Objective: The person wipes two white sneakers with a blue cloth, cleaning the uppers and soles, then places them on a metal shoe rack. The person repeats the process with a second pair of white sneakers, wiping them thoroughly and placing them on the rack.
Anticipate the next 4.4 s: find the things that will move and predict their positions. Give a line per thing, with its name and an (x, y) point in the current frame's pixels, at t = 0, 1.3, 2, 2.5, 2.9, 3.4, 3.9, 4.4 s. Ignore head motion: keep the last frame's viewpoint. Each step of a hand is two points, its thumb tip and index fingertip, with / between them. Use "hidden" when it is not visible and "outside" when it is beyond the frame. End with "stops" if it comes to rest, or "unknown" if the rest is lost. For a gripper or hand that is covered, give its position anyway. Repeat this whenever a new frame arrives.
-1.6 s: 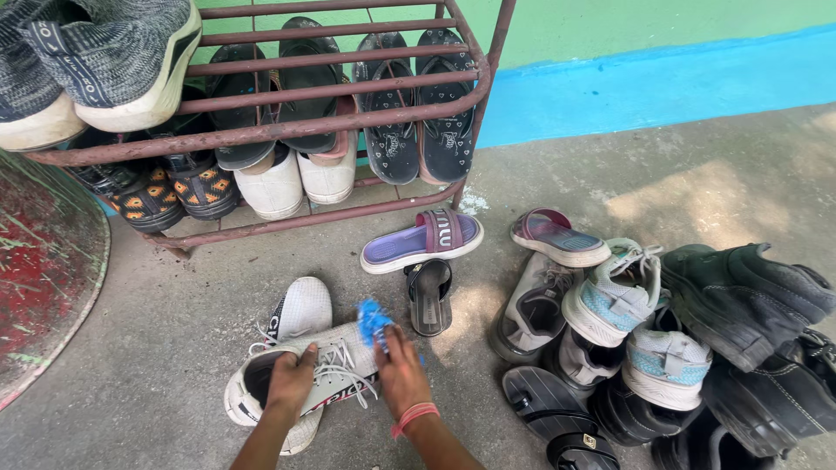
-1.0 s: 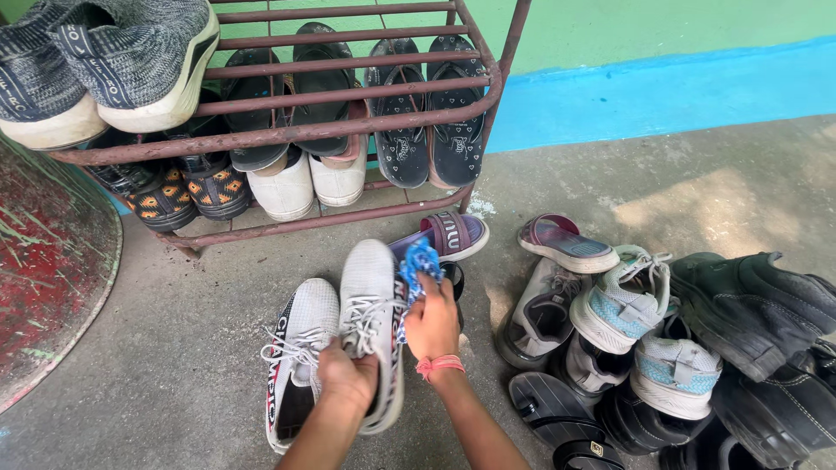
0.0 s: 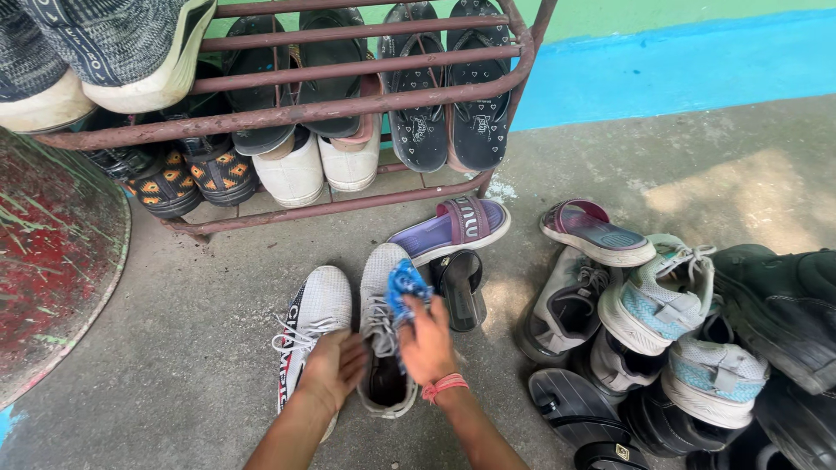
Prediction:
blue checkered cloth: (406, 287) (344, 289) (314, 307) (339, 262) (323, 321) (339, 276) (336, 279) (347, 303)
white Champion sneaker: (388, 333) (403, 357) stops
white Champion sneaker: (313, 339) (311, 368) (313, 357) (318, 355) stops
left hand: (344, 332)/(360, 337) (326, 361)/(330, 353) (328, 371)/(331, 365) (326, 375)/(326, 367) (324, 378)/(322, 371) (326, 379)/(325, 375) (323, 380)/(323, 371) (323, 381)/(318, 371)
right hand: (407, 323)/(406, 292) (339, 339)/(341, 297) (331, 330)/(314, 310) (353, 307)/(342, 274) (344, 355)/(326, 338) (358, 323)/(338, 285) (350, 316)/(331, 290) (366, 342)/(343, 317)

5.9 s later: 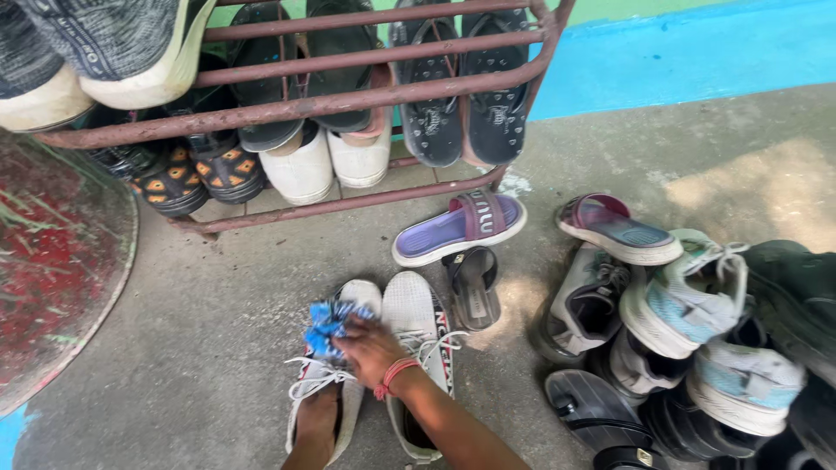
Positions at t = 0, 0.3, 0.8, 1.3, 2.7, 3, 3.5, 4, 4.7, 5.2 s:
blue checkered cloth: (330, 326) (320, 365) (377, 328) (348, 303) (331, 308) (347, 308) (332, 334) (306, 296) (279, 286) (334, 294)
white Champion sneaker: (333, 372) (334, 362) (331, 359) (325, 356) (294, 379) (301, 367) (296, 374) (315, 338) (315, 341) (307, 290)
left hand: (334, 380)/(330, 369) (331, 379)/(330, 368) (354, 446)/(336, 426) (330, 300)/(327, 310) (305, 301)/(291, 346) (306, 295)/(295, 338) (301, 294)/(312, 320) (307, 295)/(323, 289) (283, 290)/(302, 281) (268, 287)/(286, 276)
right hand: (346, 356)/(331, 337) (343, 368)/(332, 364) (392, 317)/(393, 293) (362, 309)/(359, 282) (331, 327)/(333, 324) (349, 318)/(351, 320) (324, 334)/(339, 350) (317, 312)/(309, 276) (293, 302)/(280, 270) (341, 331)/(334, 293)

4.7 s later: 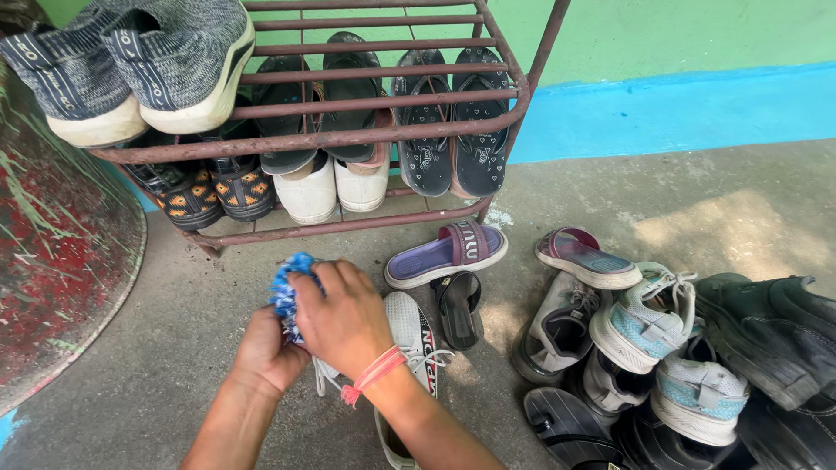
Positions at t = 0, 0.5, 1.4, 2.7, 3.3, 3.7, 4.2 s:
blue checkered cloth: (291, 290) (327, 300) (380, 300) (352, 306) (335, 291) (346, 371) (285, 318)
white Champion sneaker: (313, 350) (308, 303) (315, 303) (310, 293) (295, 307) (293, 307) (310, 369)
left hand: (288, 300)/(305, 293) (274, 298)/(291, 289) (278, 300)/(294, 290) (310, 359)/(316, 312) (311, 353)/(315, 350) (305, 345)/(313, 337) (303, 345)/(310, 344)
right hand: (302, 305)/(293, 276) (340, 337)/(336, 302) (398, 302)/(407, 273) (341, 316)/(355, 281) (342, 304)/(344, 278) (362, 355)/(356, 350) (315, 342)/(309, 316)

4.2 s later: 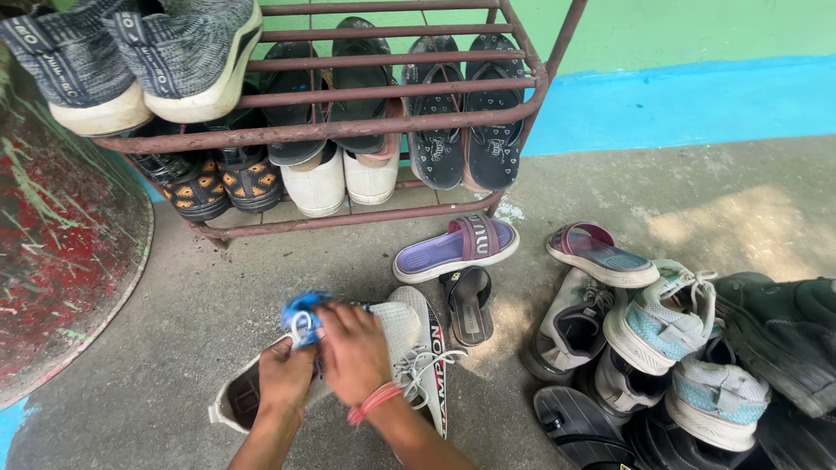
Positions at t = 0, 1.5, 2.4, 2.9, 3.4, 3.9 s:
blue checkered cloth: (304, 317) (497, 329) stops
white Champion sneaker: (419, 368) (419, 368) (391, 355) (375, 337) (286, 216) (264, 65)
white Champion sneaker: (320, 362) (345, 358) (333, 363) (323, 334) (205, 239) (170, 105)
left hand: (313, 337)/(320, 336) (331, 351)/(330, 349) (325, 379)/(280, 364) (281, 365)/(279, 341) (72, 243)/(97, 208) (13, 42)/(41, 26)
right hand: (327, 335)/(321, 309) (460, 332)/(476, 313) (406, 385)/(439, 337) (403, 359)/(413, 317) (377, 238)/(348, 190) (337, 73)/(328, 41)

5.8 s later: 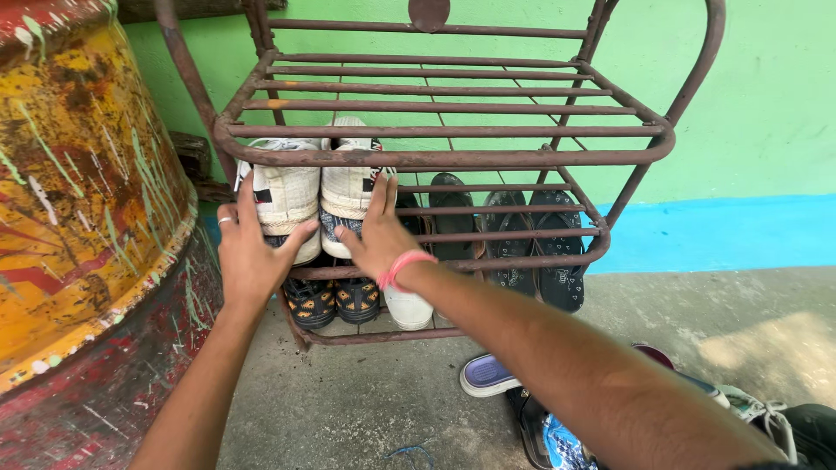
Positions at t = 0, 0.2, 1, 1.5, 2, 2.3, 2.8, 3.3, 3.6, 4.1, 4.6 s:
white Champion sneaker: (351, 171) (352, 171) (364, 183) stops
white Champion sneaker: (283, 183) (282, 183) (279, 203) stops
white and teal sneaker: (755, 418) (755, 418) (755, 418) (755, 418) (755, 418) outside outside outside outside (707, 418) outside
white and teal sneaker: outside outside outside outside outside outside outside outside outside (719, 430) (483, 469)
left hand: (310, 223)/(246, 175) (308, 224)/(244, 178) (302, 245)/(243, 225) (509, 351)/(488, 296) outside/(738, 415) outside/(775, 445) outside/(767, 455) (794, 443)/(749, 415) (795, 401)/(748, 379) (678, 375)/(636, 351) outside/(406, 467)
right hand: (342, 229)/(390, 177) (339, 251)/(390, 197) (354, 261)/(386, 221) (547, 357)/(524, 289) outside/(749, 420) outside outside outside (826, 456)/(829, 461) (708, 388)/(708, 356) outside/(478, 444)

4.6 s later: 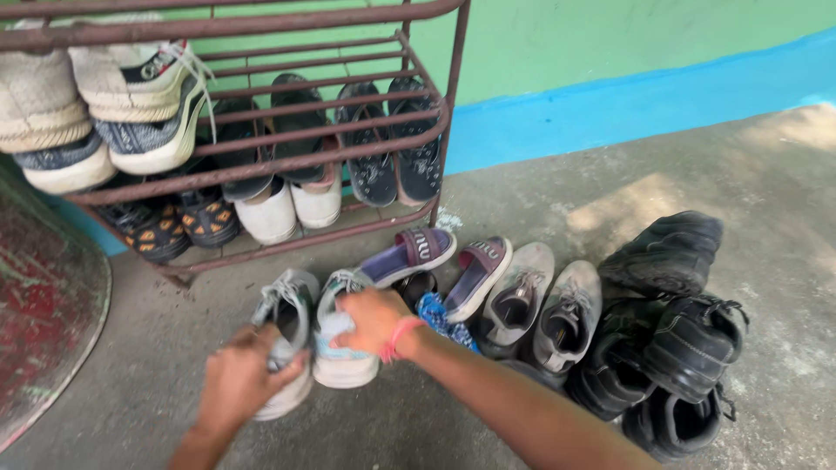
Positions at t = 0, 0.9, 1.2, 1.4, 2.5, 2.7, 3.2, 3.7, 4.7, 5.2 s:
blue checkered cloth: (444, 322) (440, 315) (427, 318) (432, 321) (389, 319) (387, 318) (390, 320) (396, 329) (394, 329) (389, 339)
white and teal sneaker: (285, 339) (302, 351) (301, 353) (301, 353) (308, 355) (306, 355) (309, 353) (314, 348) stops
white and teal sneaker: (346, 330) (367, 351) (365, 354) (369, 358) (368, 355) (365, 355) (368, 356) stops
left hand: (304, 358)/(271, 343) (343, 395)/(325, 370) (360, 389)/(359, 333) (348, 370)/(368, 332) (352, 386)/(347, 345) (354, 387)/(347, 342) (359, 392)/(349, 337) (360, 382)/(352, 345) (361, 369)/(349, 349) (355, 374)/(347, 348)
right hand: (337, 348)/(345, 313) (404, 315)/(406, 314) (443, 342)/(440, 331) (441, 341)/(439, 331) (356, 357)/(370, 321) (362, 341)/(372, 310) (371, 344)/(374, 318) (373, 343)/(376, 327) (380, 324)/(392, 320) (365, 337)/(376, 327)

